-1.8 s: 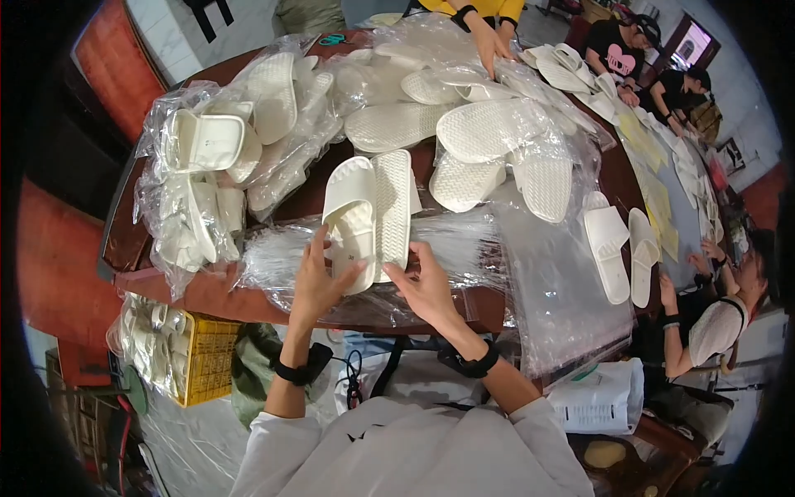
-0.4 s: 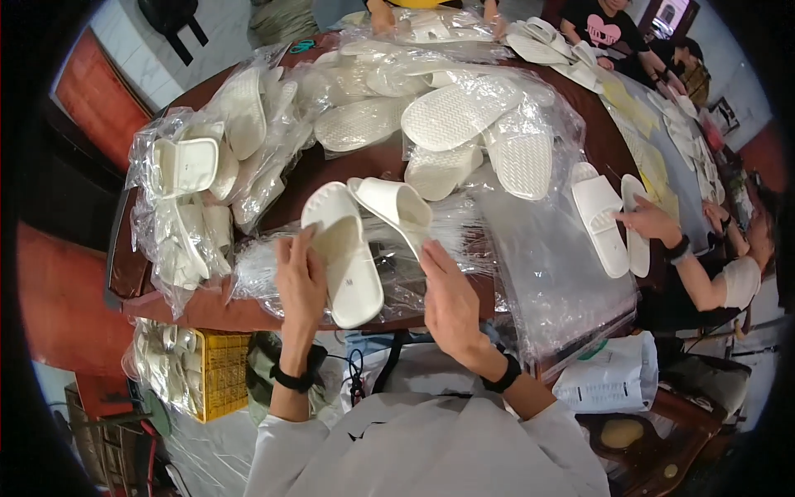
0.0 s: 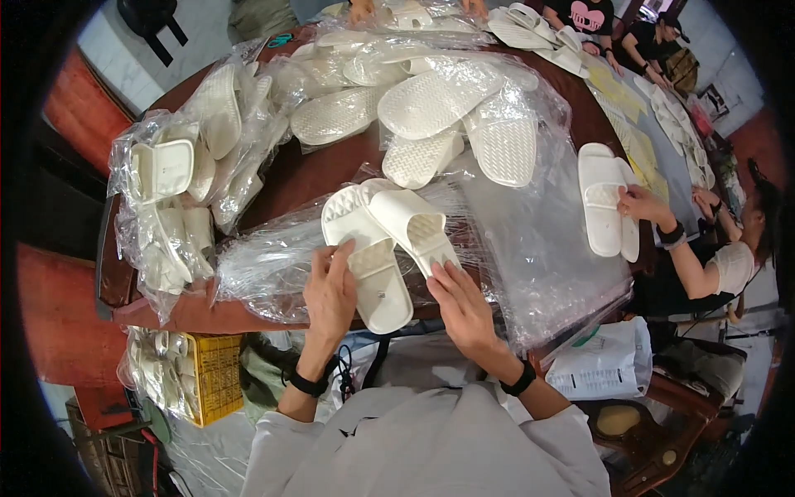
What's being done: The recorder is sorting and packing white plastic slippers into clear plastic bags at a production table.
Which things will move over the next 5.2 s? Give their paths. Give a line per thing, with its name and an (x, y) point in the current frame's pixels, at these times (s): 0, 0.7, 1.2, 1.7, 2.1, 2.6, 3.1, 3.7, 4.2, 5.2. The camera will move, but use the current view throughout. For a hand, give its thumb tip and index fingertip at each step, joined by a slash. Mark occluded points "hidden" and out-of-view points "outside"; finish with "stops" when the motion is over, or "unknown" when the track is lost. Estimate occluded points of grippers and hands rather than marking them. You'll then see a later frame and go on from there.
white plastic slipper: (366, 258) (341, 257) (341, 255) (342, 255) (345, 256) (383, 268) (451, 302) (537, 254) stops
white plastic slipper: (411, 229) (408, 222) (429, 228) (429, 228) (428, 222) (426, 221) (478, 239) (571, 226) (570, 224) (572, 233)
left hand: (343, 270)/(349, 243) (318, 265)/(303, 241) (314, 265)/(299, 240) (321, 265)/(303, 236) (327, 265)/(308, 229) (343, 271)/(324, 239) (336, 260)/(328, 233) (326, 263)/(319, 234) (381, 268)/(387, 239) (433, 268)/(439, 256)
right hand: (445, 301)/(434, 277) (446, 283)/(438, 262) (503, 294)/(513, 266) (521, 287)/(527, 268) (402, 273)/(416, 234) (405, 250)/(407, 229) (488, 280)/(496, 264) (566, 248)/(571, 234) (558, 268)/(563, 248) (591, 298)/(593, 301)

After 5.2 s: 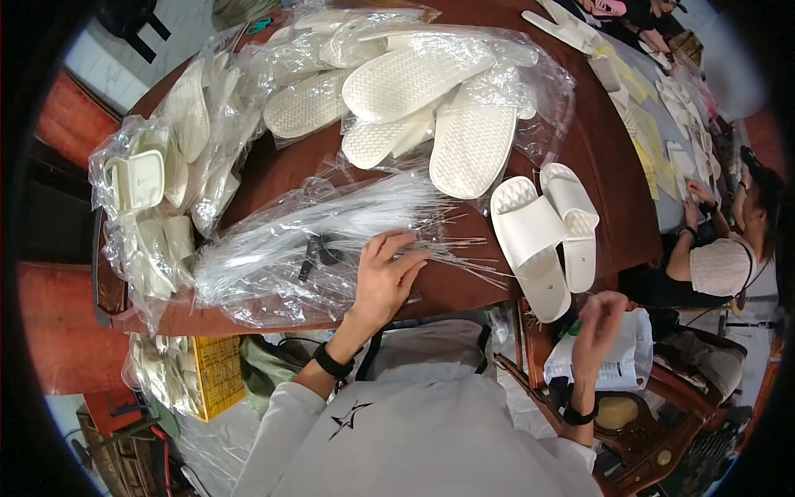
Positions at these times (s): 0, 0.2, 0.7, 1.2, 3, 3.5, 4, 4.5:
white plastic slipper: (530, 246) (530, 246) (530, 246) (530, 246) (548, 251) (524, 247) (543, 254) (543, 254)
white plastic slipper: (571, 224) (571, 224) (571, 224) (571, 224) (576, 219) (561, 229) (564, 239) (564, 239)
thin clear plastic tie: (547, 287) (578, 300) (547, 311) (505, 325) (550, 261) (524, 257) (528, 251) (534, 261)
left hand: (420, 265)/(426, 252) (420, 264)/(425, 251) (424, 267)/(426, 253) (434, 277)/(478, 268) (529, 276)/(539, 287) (496, 256)/(512, 261) (531, 265)/(530, 261) (528, 238)/(521, 240)
right hand: (591, 299)/(593, 302) (625, 317)/(621, 322) (670, 356)/(659, 359) (524, 389)/(535, 382) (565, 244)/(570, 238) (537, 253)/(543, 249) (541, 255)/(543, 249) (541, 276)/(543, 279)

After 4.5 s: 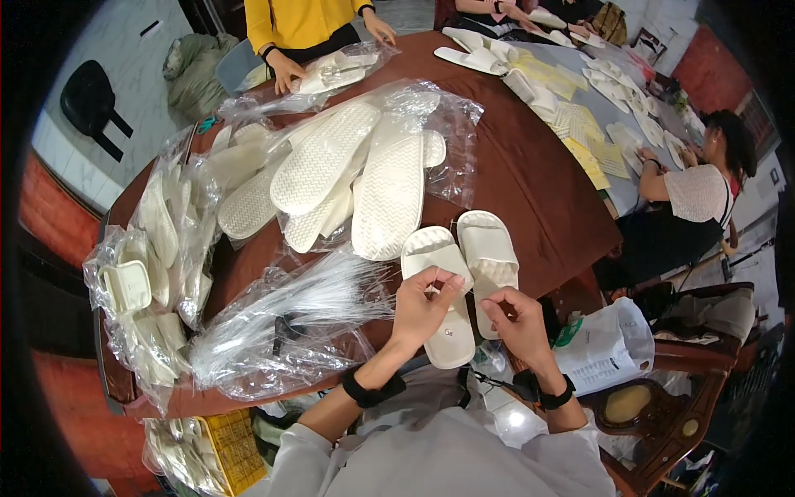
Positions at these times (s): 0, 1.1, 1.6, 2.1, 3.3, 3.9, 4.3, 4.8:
thin clear plastic tie: (472, 296) (477, 253) (472, 255) (469, 255) (472, 279) (433, 252) (432, 252) (445, 247)
left hand: (458, 277)/(455, 280) (466, 233)/(459, 236) (467, 233)/(462, 236) (458, 235)/(459, 233) (461, 308)/(476, 314) (440, 294)/(446, 292) (453, 295)/(454, 289) (453, 297)/(455, 288)
right hand: (483, 307)/(487, 309) (489, 272)/(480, 284) (486, 275)/(479, 281) (491, 271)/(488, 281) (480, 250)/(476, 244) (450, 249)/(446, 244) (450, 251)/(446, 247) (449, 244)/(452, 241)

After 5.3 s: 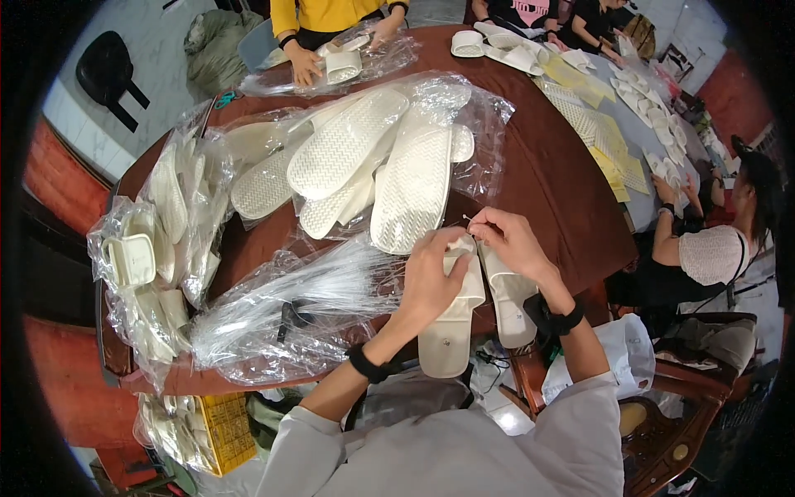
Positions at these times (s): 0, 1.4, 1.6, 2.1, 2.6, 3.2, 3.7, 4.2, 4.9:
white plastic slipper: (452, 304) (452, 304) (452, 304) (452, 304) (452, 304) (452, 304) (452, 304) (452, 307) (537, 268)
white plastic slipper: (511, 285) (511, 285) (511, 285) (511, 285) (511, 285) (511, 285) (511, 285) (510, 272) (559, 221)
thin clear plastic tie: (467, 225) (469, 235) (468, 238) (466, 238) (461, 240) (457, 247) (456, 248) hidden hidden
left hand: (464, 252)/(461, 238) (459, 243)/(460, 239) (459, 241)/(461, 237) (458, 243)/(460, 239) (460, 246)/(456, 234) (453, 250)/(446, 245) (454, 251)/(446, 247) (463, 311)/(458, 252) (479, 290)/(470, 247)
right hand: (475, 228)/(476, 227) (479, 239)/(481, 237) (477, 242)/(479, 239) (473, 245)/(476, 238) (475, 250)/(475, 242) (471, 252)/(474, 247) (471, 256)/(472, 250) (501, 311)/(511, 294) (561, 263)/(571, 243)

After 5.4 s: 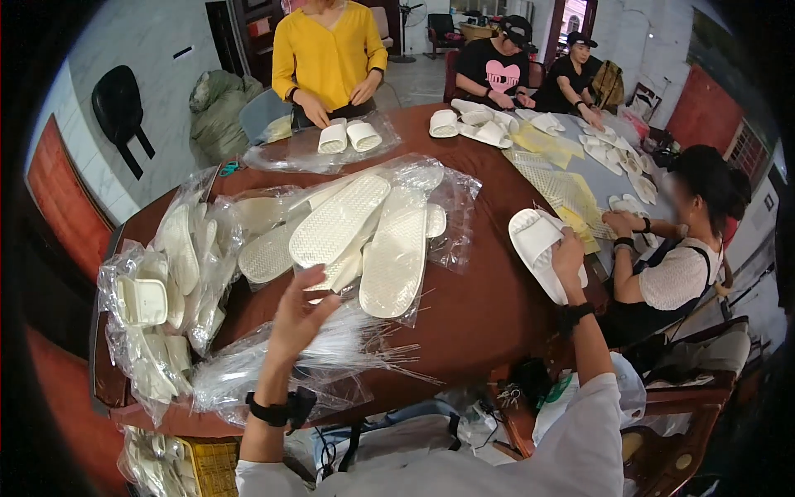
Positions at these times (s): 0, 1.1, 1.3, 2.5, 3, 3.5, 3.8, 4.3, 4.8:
clear plastic bag: (348, 211) (291, 163) (246, 201) (134, 398) (210, 408) (460, 368) (451, 360) (462, 377) (489, 354)
white plastic slipper: (338, 220) (315, 181) (240, 235) (312, 364) stops
white plastic slipper: hidden hidden (328, 197) (296, 298) stops
left hand: (338, 301)/(323, 267) (228, 137)/(240, 144) (201, 123)/(215, 127) unknown
right hand: (560, 243)/(563, 231) (411, 301)/(405, 286) (402, 300)/(395, 284) (337, 349)/(343, 304) (472, 348)/(488, 352) (553, 349)/(553, 352) (549, 366)/(551, 369) (496, 320)/(499, 308) (520, 272)/(525, 274)

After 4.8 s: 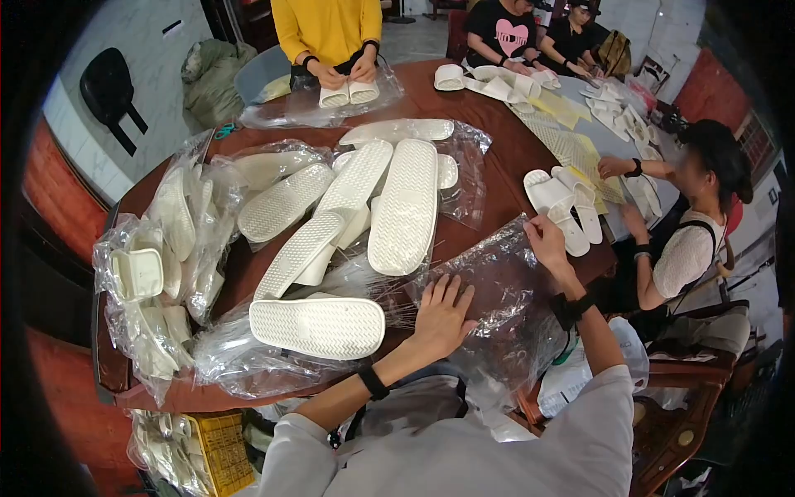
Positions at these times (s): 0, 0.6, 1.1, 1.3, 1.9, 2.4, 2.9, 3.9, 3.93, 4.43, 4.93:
clear plastic bag: (497, 311) (509, 297) (508, 276) (502, 263) (476, 268) stops
white plastic slipper: (317, 327) (317, 327) (317, 327) (317, 327) (317, 327) (316, 324) (256, 311) (324, 333) (323, 332) (333, 336) (346, 340)
white plastic slipper: (299, 255) (299, 255) (299, 255) (299, 255) (299, 255) (289, 259) (340, 249) (379, 323) (379, 322) (389, 321) (391, 309)
left hand: (472, 321)/(471, 285) (477, 290)/(459, 257) (472, 277)/(442, 244) (470, 275)/(439, 242) (384, 364)/(368, 300) (339, 349)/(325, 286) (254, 349)/(253, 295) (310, 323)/(282, 299) (314, 326)/(285, 300) (333, 327)/(311, 288) (346, 332)/(323, 297)
right hand: (526, 227)/(531, 229) (475, 264)/(484, 237) (464, 239)/(472, 209) (454, 221)/(461, 193) (466, 241)/(462, 235) (345, 234)/(328, 220) (366, 184)/(366, 187) (378, 309)/(377, 297) (379, 316)/(380, 303) (397, 319)/(389, 306) (389, 352)/(390, 317)

